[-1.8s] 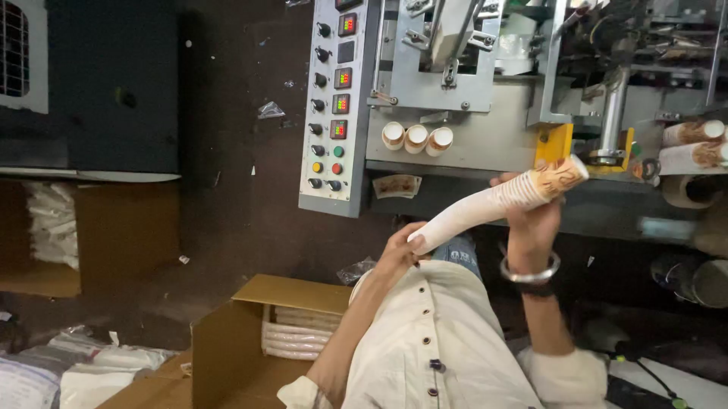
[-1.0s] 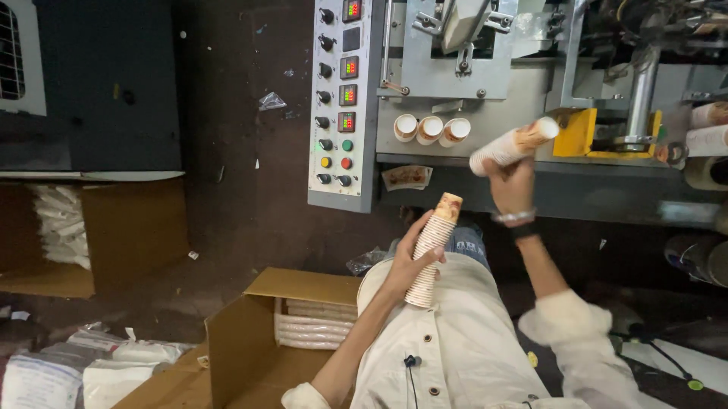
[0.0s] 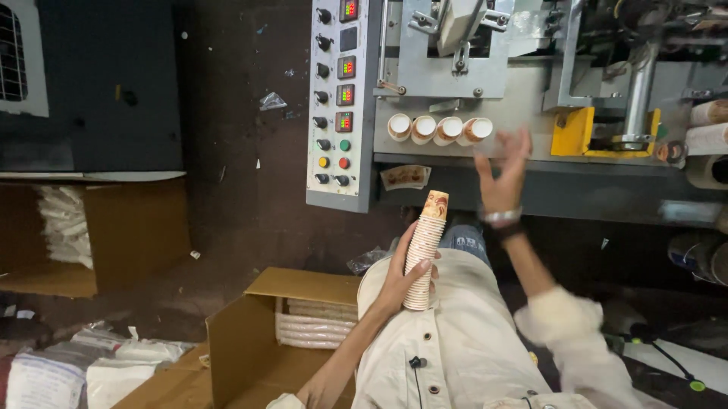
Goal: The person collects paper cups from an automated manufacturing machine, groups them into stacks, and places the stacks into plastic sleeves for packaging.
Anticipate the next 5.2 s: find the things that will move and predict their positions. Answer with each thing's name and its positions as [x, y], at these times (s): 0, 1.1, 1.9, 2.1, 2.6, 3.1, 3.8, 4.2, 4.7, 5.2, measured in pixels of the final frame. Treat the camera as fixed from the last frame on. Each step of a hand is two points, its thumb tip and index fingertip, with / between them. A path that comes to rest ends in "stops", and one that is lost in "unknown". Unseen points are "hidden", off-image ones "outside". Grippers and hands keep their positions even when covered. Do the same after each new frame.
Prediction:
stack of brown printed paper cups: [429, 231] [498, 132] [474, 134] stops
short stack of brown printed paper cups: [417, 291] [429, 211] [637, 208] outside [664, 165] stops
bundle of clear plastic sleeves: [689, 211] [689, 211] [689, 211] [689, 211] [671, 196] [594, 199] [545, 215] [501, 206] [452, 206] [434, 199]
clear plastic sleeve: hidden hidden hidden hidden hidden hidden hidden [558, 216] [502, 207] [450, 234]
left hand: [428, 262]/[416, 222] [425, 206]/[430, 201] [533, 222]/[525, 210] [527, 215]/[520, 208] [552, 219]/[542, 211] [642, 227]/[625, 203] [625, 253]/[604, 215] [546, 224]/[542, 224] [492, 220]/[490, 217] [485, 215]/[484, 213]
right hand: [476, 154]/[524, 126] [484, 141]/[506, 127] [643, 203]/[651, 200] outside [689, 189]/[715, 169] [681, 206]/[673, 206] [584, 217]/[596, 219] [569, 203]/[571, 213] [521, 197]/[516, 201] [502, 198]/[491, 188]

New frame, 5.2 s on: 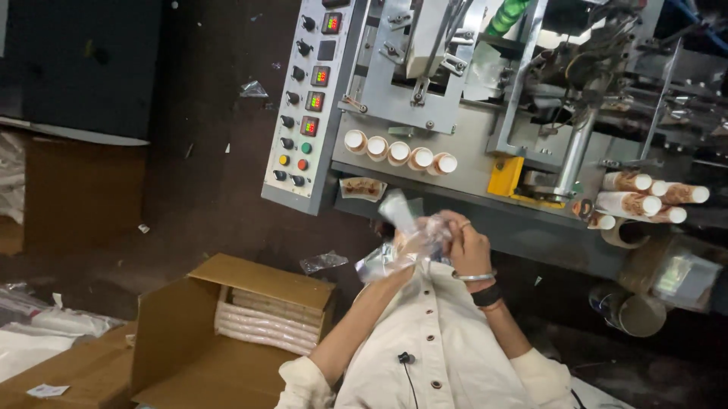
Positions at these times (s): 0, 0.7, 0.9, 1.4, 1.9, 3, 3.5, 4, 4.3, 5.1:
stack of brown printed paper cups: [420, 159] [420, 159] [420, 159] [420, 159] [420, 159] [420, 159] [420, 159] [420, 159] [420, 159] [414, 191]
stack of brown printed paper cups: [441, 164] [441, 164] [441, 164] [440, 207] [406, 276] hidden hidden hidden hidden hidden
bundle of clear plastic sleeves: [398, 216] [435, 244] [400, 194] [409, 207] [392, 236] [381, 276] [381, 227] [398, 217] [432, 233] [386, 198]
clear plastic sleeve: [400, 250] [413, 278] [442, 224] [442, 242] [405, 275] hidden hidden hidden hidden hidden
clear plastic sleeve: hidden hidden hidden hidden hidden hidden [413, 247] [434, 250] [440, 272] [426, 237]
left hand: [435, 237]/[435, 235] [445, 249]/[445, 245] [434, 196]/[438, 199] [428, 205]/[432, 200] [407, 247]/[409, 244] [384, 299]/[377, 286] [390, 236]/[398, 235] [425, 229]/[425, 235] [432, 253]/[438, 247] [404, 188]/[405, 193]
right hand: [450, 224]/[442, 213] [452, 269]/[443, 266] [458, 180]/[453, 181] [446, 184]/[448, 178] [426, 225]/[416, 234] [374, 261]/[381, 258] [425, 218]/[421, 219] [452, 208]/[442, 219] [438, 243]/[431, 245] [418, 175]/[419, 168]

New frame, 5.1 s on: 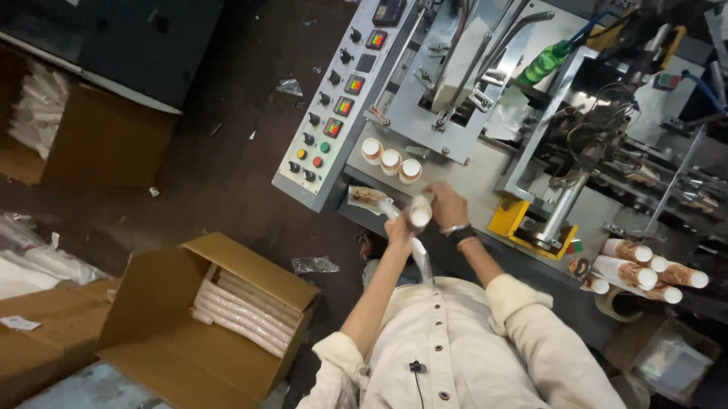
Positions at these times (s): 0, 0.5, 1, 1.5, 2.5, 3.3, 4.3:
stack of brown printed paper cups: [420, 211] [382, 313] [340, 330] hidden hidden hidden hidden
stack of brown printed paper cups: [409, 170] [409, 170] [409, 170] [409, 170] [409, 170] [409, 170] [371, 293]
bundle of clear plastic sleeves: [391, 212] [379, 231] [335, 278] [342, 274] [373, 235] [387, 255] [375, 230]
clear plastic sleeve: [421, 259] [384, 310] [346, 327] hidden hidden hidden hidden
clear plastic sleeve: hidden hidden hidden hidden [380, 274] [401, 293] [379, 288]
left hand: [411, 207]/[411, 212] [403, 249]/[403, 251] [349, 294]/[351, 285] [342, 298]/[316, 261] [396, 252]/[399, 253] [395, 276]/[400, 264] [386, 248]/[392, 246]
right hand: [428, 196]/[430, 191] [397, 271]/[397, 287] [350, 285]/[346, 274] [340, 277]/[340, 272] [401, 247]/[396, 238] [408, 285]/[405, 286] [388, 252]/[373, 255]

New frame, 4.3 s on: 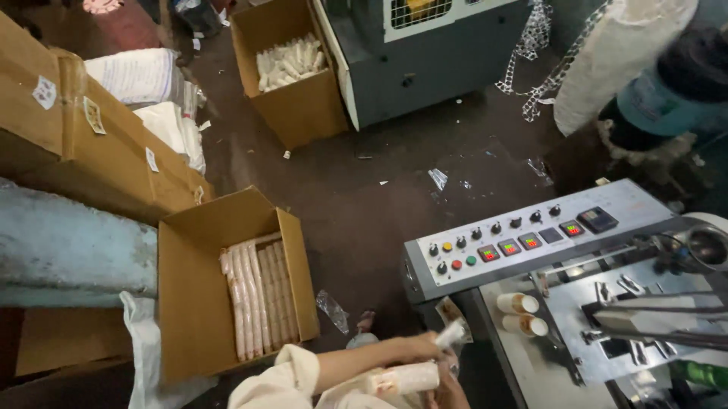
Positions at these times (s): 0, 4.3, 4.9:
bundle of clear plastic sleeves: [450, 335] [348, 217] [391, 225]
left hand: [448, 359]/[450, 361] [349, 225]/[358, 225] [400, 250]/[410, 249]
right hand: [441, 361]/[425, 348] outside [296, 320]/[338, 314]

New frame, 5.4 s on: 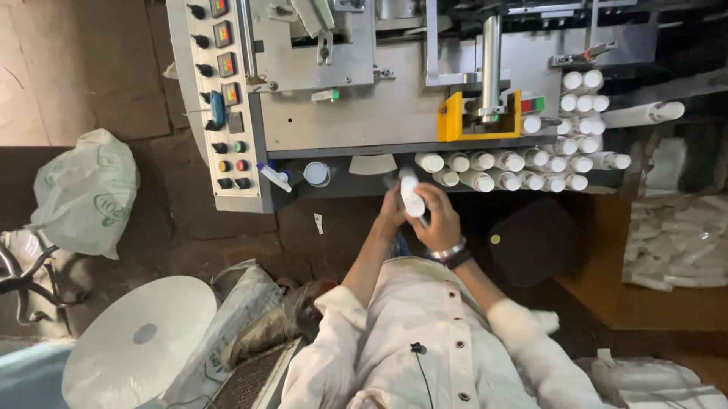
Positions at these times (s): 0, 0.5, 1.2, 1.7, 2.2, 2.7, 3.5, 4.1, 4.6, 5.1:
bundle of clear plastic sleeves: [392, 186] [393, 190] [380, 177] [370, 190] [373, 199] [337, 198] [333, 209] [360, 217] [394, 195] [370, 209]
stack of white paper cups: [411, 197] [412, 176] [427, 169] [429, 173] [431, 174] [404, 160] [404, 160] [404, 160] [422, 173] [414, 179]
stack of white paper cups: hidden hidden hidden hidden hidden hidden hidden [396, 243] [390, 169] [383, 175]
left hand: [400, 178]/[415, 178] [399, 177]/[409, 175] [380, 156]/[381, 168] [366, 167]/[360, 169] [368, 180]/[364, 182] [344, 183]/[348, 184] [355, 193]/[362, 188] [360, 201]/[373, 201] [393, 175]/[401, 169] [376, 193]/[377, 193]
right hand: [407, 212]/[418, 189] [400, 179]/[420, 152] [420, 179]/[449, 148] [416, 182]/[446, 151] [419, 187]/[458, 152] outside [632, 140]/[651, 99] [401, 262]/[418, 231] [402, 198]/[418, 185] [397, 182]/[433, 159]

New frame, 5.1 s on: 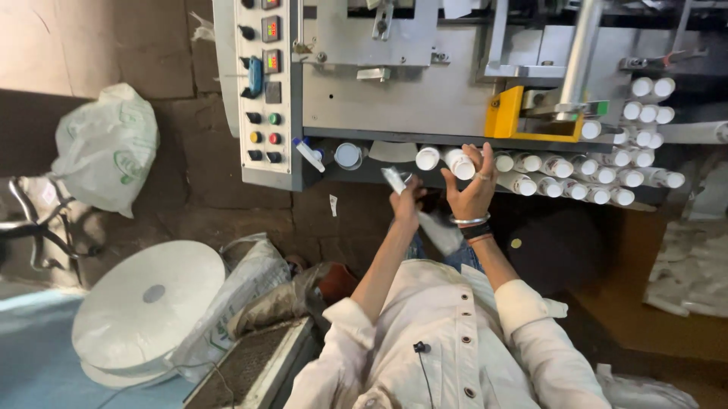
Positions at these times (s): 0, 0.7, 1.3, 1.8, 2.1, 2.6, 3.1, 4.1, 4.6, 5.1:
bundle of clear plastic sleeves: [406, 193] [401, 175] [343, 192] [254, 230] [213, 247] [172, 396] outside [491, 311] [697, 269] outside
clear plastic sleeve: hidden hidden hidden hidden hidden hidden hidden hidden [650, 300] outside
stack of white paper cups: [460, 164] [464, 197] [408, 174] [321, 202] [321, 202] hidden hidden hidden hidden hidden
stack of white paper cups: [428, 158] [411, 162] [354, 188] [300, 201] [184, 164] hidden hidden hidden hidden hidden
left hand: [414, 178]/[415, 177] [421, 167]/[398, 153] [368, 197]/[353, 184] [321, 211]/[315, 206] [215, 256]/[214, 239] outside outside [486, 319]/[481, 323] [683, 280]/[686, 283] outside
right hand: [442, 166]/[486, 142] [447, 198]/[470, 187] [400, 182]/[422, 177] [359, 293]/[370, 282] [301, 347]/[312, 346] [186, 401]/[198, 393] outside [490, 332]/[485, 325] [704, 304]/[697, 296] outside

